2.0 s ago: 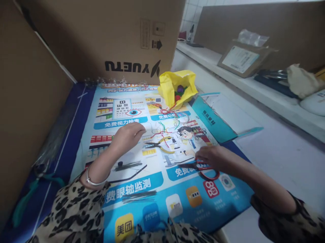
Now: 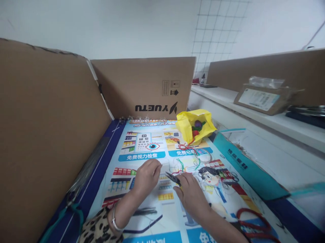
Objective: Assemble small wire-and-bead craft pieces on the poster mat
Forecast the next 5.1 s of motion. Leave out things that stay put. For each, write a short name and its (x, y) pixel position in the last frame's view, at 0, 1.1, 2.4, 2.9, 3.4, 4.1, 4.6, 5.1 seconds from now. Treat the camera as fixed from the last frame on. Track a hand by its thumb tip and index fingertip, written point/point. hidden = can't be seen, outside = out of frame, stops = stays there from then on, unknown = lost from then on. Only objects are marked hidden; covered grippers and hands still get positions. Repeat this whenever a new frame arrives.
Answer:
yellow-handled pliers: (176, 180) (184, 176) (184, 188) (183, 191) (182, 190) (178, 181) (179, 198) (179, 198)
thin wire craft piece: (164, 165) (173, 174) (175, 177) (175, 180) (175, 178) (168, 165) (164, 161) (188, 161)
left hand: (159, 166)/(162, 167) (171, 175)/(174, 174) (169, 181)/(178, 180) (169, 182)/(178, 181) (169, 180)/(178, 179) (163, 167)/(166, 166) (161, 161)/(161, 161) (183, 159)/(183, 156)
right hand: (177, 185)/(177, 177) (182, 182)/(183, 176) (183, 192)/(186, 203) (185, 195)/(185, 207) (185, 193)/(184, 207) (179, 185)/(176, 189) (180, 184)/(179, 174) (197, 165)/(193, 168)

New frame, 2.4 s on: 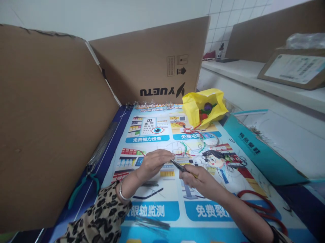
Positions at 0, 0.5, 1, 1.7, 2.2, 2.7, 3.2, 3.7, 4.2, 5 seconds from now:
yellow-handled pliers: (183, 169) (181, 171) (181, 170) (179, 162) (179, 177) stops
thin wire craft piece: (173, 158) (173, 160) (173, 159) (169, 147) (164, 144) (188, 144) (211, 129) (217, 142) (211, 141) (201, 144)
green cord: (185, 148) (185, 148) (185, 148) (185, 148) (185, 148) (185, 148) (191, 148) (199, 148) (207, 148) (202, 147)
left hand: (167, 161)/(176, 160) (167, 162)/(175, 162) (168, 161)/(176, 160) (163, 149)/(167, 148) (160, 143)/(161, 144) (182, 141)/(182, 139) (199, 125)/(200, 124) (212, 144)/(213, 145) (211, 142)/(210, 142) (198, 138)/(196, 143)
right hand: (181, 172)/(184, 182) (182, 174)/(182, 184) (182, 173)/(181, 184) (178, 166)/(176, 169) (180, 165)/(180, 156) (198, 148)/(195, 151) (228, 130)/(223, 131) (222, 134)/(221, 137) (215, 141)/(215, 144) (203, 150)/(201, 146)

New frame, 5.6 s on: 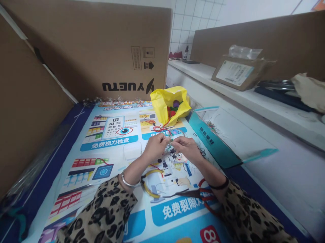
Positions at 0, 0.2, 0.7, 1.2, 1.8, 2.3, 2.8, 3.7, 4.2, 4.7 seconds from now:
thin wire craft piece: (171, 140) (173, 138) (177, 131) (176, 132) (177, 133) (180, 134) (179, 135) (179, 135) (183, 139) (184, 139)
left hand: (169, 139)/(166, 145) (170, 137)/(169, 141) (167, 133)/(171, 129) (164, 133)/(167, 133) (160, 132)/(160, 132) (172, 135)/(173, 136) (172, 136)/(173, 137) (172, 136)/(173, 137) (178, 141)/(179, 140) (181, 142)/(181, 140)
right hand: (173, 143)/(173, 147) (177, 137)/(178, 142) (182, 131)/(185, 135) (181, 131)/(184, 135) (183, 133)/(184, 136) (186, 133)/(188, 136) (186, 136)/(188, 138) stops

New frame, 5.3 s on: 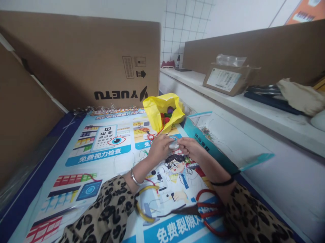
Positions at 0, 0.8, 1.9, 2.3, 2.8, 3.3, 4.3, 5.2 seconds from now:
thin wire craft piece: (176, 142) (172, 139) (172, 146) (171, 146) stops
left hand: (171, 142)/(176, 141) (170, 140)/(168, 138) (164, 148)/(169, 148) stops
right hand: (178, 141)/(182, 145) (175, 141)/(177, 145) (177, 147)/(179, 149) (175, 147)/(177, 150) stops

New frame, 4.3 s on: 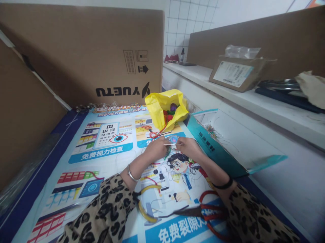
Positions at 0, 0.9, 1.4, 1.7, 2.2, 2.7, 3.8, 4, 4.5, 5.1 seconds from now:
thin wire craft piece: (172, 144) (171, 144) (171, 145) (171, 145) (172, 145) (173, 145) (172, 139) (172, 139) (173, 138) (175, 141)
left hand: (165, 147)/(172, 146) (165, 147)/(171, 147) (165, 147)/(171, 147) (165, 147)/(171, 148) (165, 148)/(172, 147) (166, 148)/(173, 147) (170, 140)/(172, 137) (171, 141)/(172, 137) (170, 138)/(170, 136) (164, 145)/(169, 145)
right hand: (177, 146)/(178, 148) (178, 146)/(178, 148) (178, 146)/(178, 147) (178, 146)/(178, 147) (178, 146)/(178, 147) (178, 146)/(178, 148) (174, 141)/(176, 144) (173, 141)/(175, 143) (177, 139)/(179, 143) (182, 141)/(182, 143)

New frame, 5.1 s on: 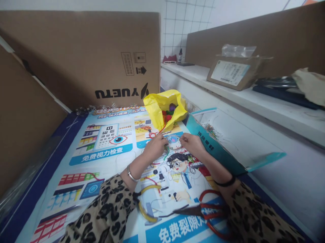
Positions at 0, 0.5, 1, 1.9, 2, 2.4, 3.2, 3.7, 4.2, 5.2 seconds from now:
thin wire craft piece: (175, 140) (174, 138) (169, 136) (170, 134) (169, 135) (174, 135) (177, 138) (171, 147) (168, 145) (176, 143)
left hand: (163, 145)/(169, 145) (163, 143)/(167, 143) (162, 143)/(166, 144) (161, 141)/(165, 138) (161, 141)/(165, 138) (165, 142)/(168, 140) (169, 141)/(172, 141) (153, 139)/(155, 140) (158, 144)/(160, 145) (164, 151)/(166, 153)
right hand: (181, 140)/(181, 143) (181, 140)/(181, 142) (174, 138)/(174, 140) (177, 136)/(177, 138) (176, 137)/(176, 139) (181, 134)/(181, 137) (183, 139)/(184, 141) (176, 145)/(177, 148) (175, 144)/(175, 147) (184, 143)/(184, 146)

